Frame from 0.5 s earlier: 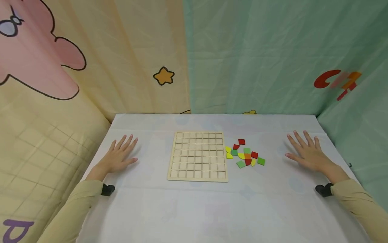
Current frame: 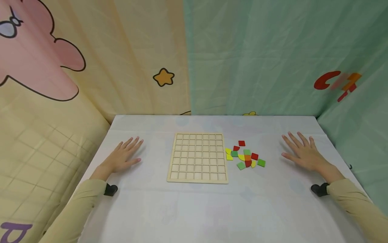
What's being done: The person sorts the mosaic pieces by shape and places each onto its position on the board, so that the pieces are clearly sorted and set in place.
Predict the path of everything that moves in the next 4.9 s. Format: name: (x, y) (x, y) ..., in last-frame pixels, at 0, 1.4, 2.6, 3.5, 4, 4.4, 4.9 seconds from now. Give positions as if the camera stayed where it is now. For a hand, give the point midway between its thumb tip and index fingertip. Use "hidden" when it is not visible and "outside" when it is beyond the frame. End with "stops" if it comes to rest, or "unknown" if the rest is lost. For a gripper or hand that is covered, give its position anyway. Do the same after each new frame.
left hand: (139, 150) (161, 156) (175, 163) unknown
right hand: (284, 145) (265, 143) (250, 143) (243, 144) stops

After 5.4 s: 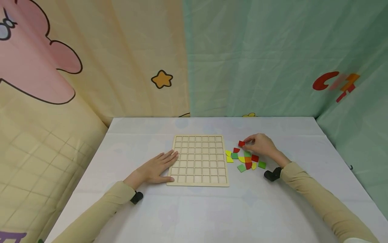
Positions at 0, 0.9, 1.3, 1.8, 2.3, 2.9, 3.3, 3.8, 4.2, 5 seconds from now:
red square mosaic tile: (241, 144) (230, 141) (223, 140) (214, 140) (207, 141) (198, 140) (191, 139) (185, 139) (180, 139) (179, 140)
right hand: (243, 146) (232, 143) (224, 142) (215, 142) (207, 142) (198, 141) (192, 141) (185, 140) (180, 140) (178, 140)

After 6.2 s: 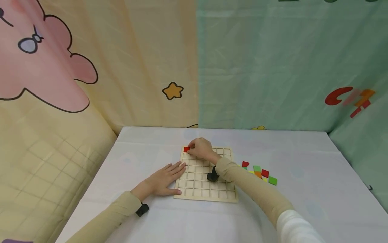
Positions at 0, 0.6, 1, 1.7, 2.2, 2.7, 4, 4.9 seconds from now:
right hand: (186, 149) (186, 149) (188, 148) (197, 142) (206, 140) (219, 141) (251, 152) (267, 164)

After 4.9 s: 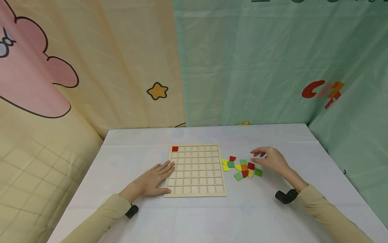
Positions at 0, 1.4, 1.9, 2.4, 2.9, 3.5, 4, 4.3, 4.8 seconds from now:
bright green square mosaic tile: (258, 172) (258, 172) (258, 172) (258, 173) (258, 173) (259, 172) (258, 169) (253, 166) (244, 162)
right hand: (252, 158) (258, 174) (259, 176) (260, 176) (260, 176) (261, 176) (261, 172) (256, 168) (247, 165)

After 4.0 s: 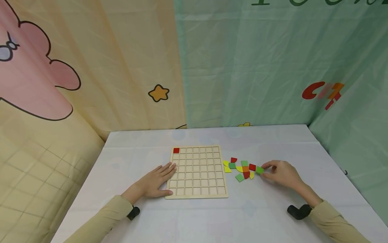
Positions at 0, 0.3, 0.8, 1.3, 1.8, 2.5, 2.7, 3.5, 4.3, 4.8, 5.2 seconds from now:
bright green square mosaic tile: (259, 170) (254, 167) (246, 163) (238, 160) (229, 158) (215, 156) (212, 155) (204, 153) (197, 151) (193, 150) (189, 150)
right hand: (262, 173) (257, 169) (249, 166) (239, 163) (230, 161) (216, 158) (213, 157) (204, 155) (197, 152) (193, 151) (188, 151)

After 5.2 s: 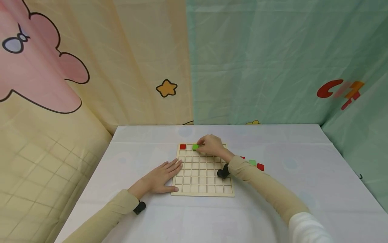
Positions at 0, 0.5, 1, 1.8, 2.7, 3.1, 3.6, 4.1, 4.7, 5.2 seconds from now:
right hand: (195, 148) (192, 148) (190, 147) (189, 147) (190, 147) (194, 144) (200, 145) (210, 146) (225, 146) (238, 146)

